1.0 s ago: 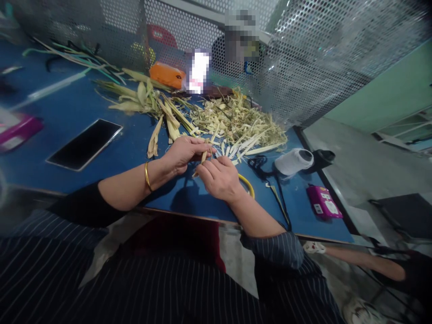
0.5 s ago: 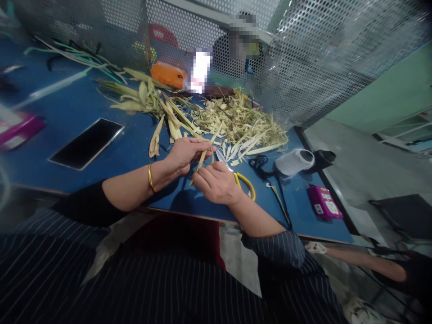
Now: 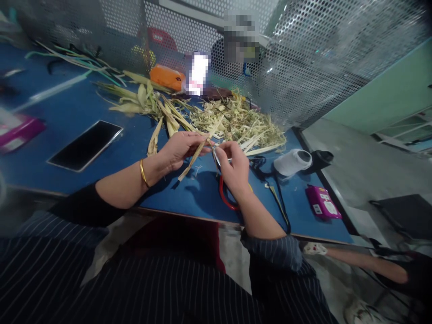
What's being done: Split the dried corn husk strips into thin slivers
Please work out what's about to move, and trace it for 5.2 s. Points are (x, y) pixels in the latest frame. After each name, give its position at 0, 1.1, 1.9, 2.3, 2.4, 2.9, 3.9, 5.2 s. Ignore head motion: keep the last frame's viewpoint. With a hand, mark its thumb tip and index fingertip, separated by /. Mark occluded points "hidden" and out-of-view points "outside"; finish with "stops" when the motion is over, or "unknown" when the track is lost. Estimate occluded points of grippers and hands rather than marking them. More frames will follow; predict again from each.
pale dried corn husk strips: (204, 144) (209, 147) (214, 158) (211, 151) (207, 147) (208, 153) (203, 140) (204, 145)
left hand: (211, 139)/(211, 142) (214, 142)/(212, 150) (219, 158)/(214, 162) (215, 146)/(210, 160) (213, 151)/(209, 162) (215, 158)/(209, 165) (210, 137)/(210, 141) (210, 138)/(205, 143)
right hand: (216, 151)/(216, 154) (228, 139)/(221, 145) (232, 137)/(227, 146) (226, 136)/(226, 143) (207, 139)/(211, 147) (207, 133)/(211, 142) (198, 151)/(198, 163) (210, 150)/(212, 161)

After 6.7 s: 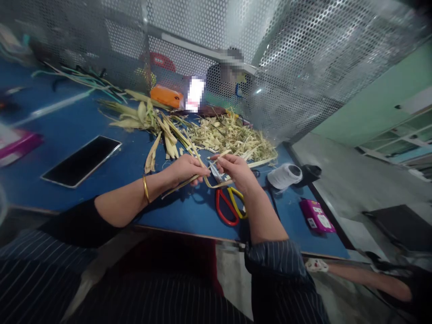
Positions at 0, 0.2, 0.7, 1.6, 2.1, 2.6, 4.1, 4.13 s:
pale dried corn husk strips: (206, 174) (207, 174) (205, 166) (207, 164) (206, 167) (206, 164) (199, 163) (199, 163)
left hand: (212, 174)/(207, 177) (213, 173)/(206, 179) (207, 165)/(208, 171) (208, 164)/(206, 169) (207, 165)/(207, 171) (208, 161)/(207, 167) (201, 159)/(203, 165) (200, 158)/(202, 164)
right hand: (217, 158)/(213, 160) (216, 158)/(214, 160) (227, 152)/(226, 156) (226, 153)/(224, 152) (214, 158)/(215, 161) (226, 150)/(220, 156) (208, 159)/(207, 161) (207, 163)/(206, 164)

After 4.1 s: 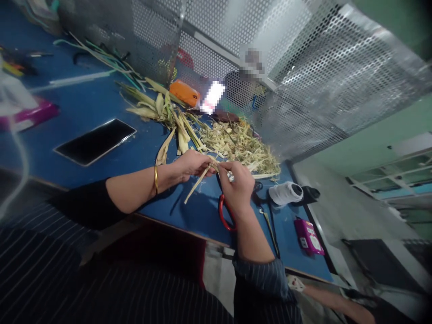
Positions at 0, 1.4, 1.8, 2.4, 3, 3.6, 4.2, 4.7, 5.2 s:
pale dried corn husk strips: (212, 165) (218, 167) (216, 165) (211, 162) (222, 169) (215, 160) (214, 162) (219, 162) (219, 167)
left hand: (212, 160)/(214, 166) (221, 166)/(222, 169) (221, 167)/(221, 168) (217, 160)/(215, 160) (226, 175)/(221, 181) (219, 162)/(217, 163) (219, 163)/(217, 164) (222, 163)/(221, 163) (221, 172)/(217, 176)
right hand: (222, 166)/(220, 168) (226, 163)/(224, 166) (223, 162)/(223, 166) (220, 172)/(211, 169) (230, 164)/(232, 175) (229, 165)/(228, 161) (218, 170)/(215, 170) (228, 163)/(230, 163) (229, 165)/(228, 170)

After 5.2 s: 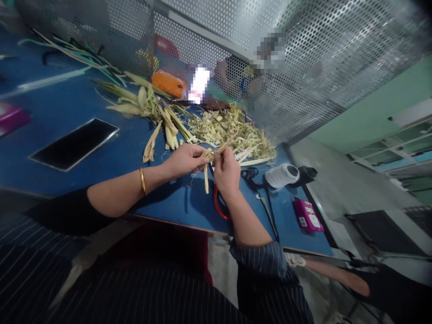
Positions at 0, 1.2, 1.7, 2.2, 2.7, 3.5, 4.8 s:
pale dried corn husk strips: (208, 157) (210, 148) (209, 151) (211, 166) (215, 175) (205, 159) (203, 154)
left hand: (210, 161)/(206, 166) (209, 155)/(207, 153) (209, 155)/(208, 155) (209, 169)/(212, 172) (213, 180)/(209, 185) (212, 164)/(202, 171) (206, 153)/(205, 157)
right hand: (218, 154)/(218, 158) (217, 153)/(219, 161) (215, 157)/(216, 164) (213, 156)/(216, 163) (227, 145)/(225, 155) (216, 154)/(215, 157) (196, 168)/(196, 172)

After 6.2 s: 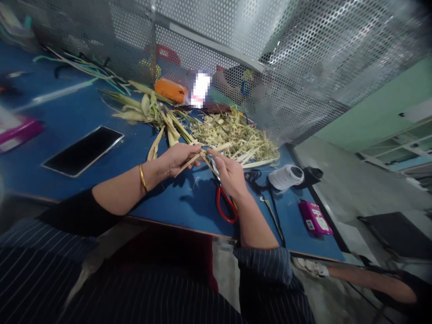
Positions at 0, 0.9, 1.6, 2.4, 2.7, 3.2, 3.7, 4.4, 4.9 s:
pale dried corn husk strips: (203, 153) (212, 168) (213, 173) (207, 156) (206, 153) (206, 151) (205, 156) (210, 165) (207, 156)
left hand: (204, 147)/(204, 153) (217, 169)/(211, 175) (216, 179)/(205, 186) (215, 156)/(213, 156) (214, 154)/(208, 152) (208, 148)/(211, 149) (211, 155)/(209, 155) (214, 169)/(212, 170) (211, 154)/(208, 161)
right hand: (219, 157)/(210, 153) (223, 150)/(221, 158) (213, 159)/(219, 169) (202, 162)/(205, 174) (204, 165)/(207, 176) (217, 158)/(217, 157) (206, 166)/(207, 177) (221, 153)/(219, 160) (221, 151)/(214, 160)

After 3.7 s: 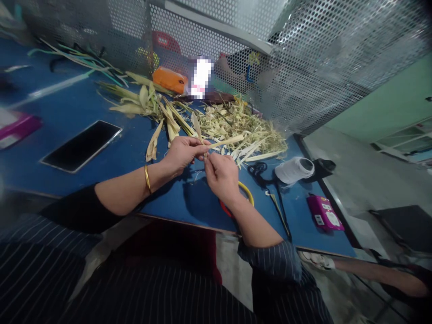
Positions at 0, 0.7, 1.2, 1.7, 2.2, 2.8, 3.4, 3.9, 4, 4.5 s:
pale dried corn husk strips: (205, 149) (211, 159) (208, 149) (204, 145) (204, 148) (205, 148) (208, 143) (207, 148) (208, 152) (208, 153)
left hand: (212, 148)/(210, 148) (215, 162)/(213, 164) (212, 147)/(209, 154) (211, 140)/(209, 149) (212, 150)/(210, 148) (210, 149)/(205, 146) (203, 155)/(207, 140) (211, 145)/(210, 148) (213, 149)/(209, 151) (215, 151)/(210, 156)
right hand: (206, 159)/(208, 171) (223, 145)/(221, 153) (222, 144)/(216, 153) (217, 154)/(217, 161) (221, 150)/(219, 149) (207, 159)/(212, 169) (210, 156)/(212, 162) (214, 155)/(214, 165) (211, 157)/(213, 166) (210, 157)/(214, 167)

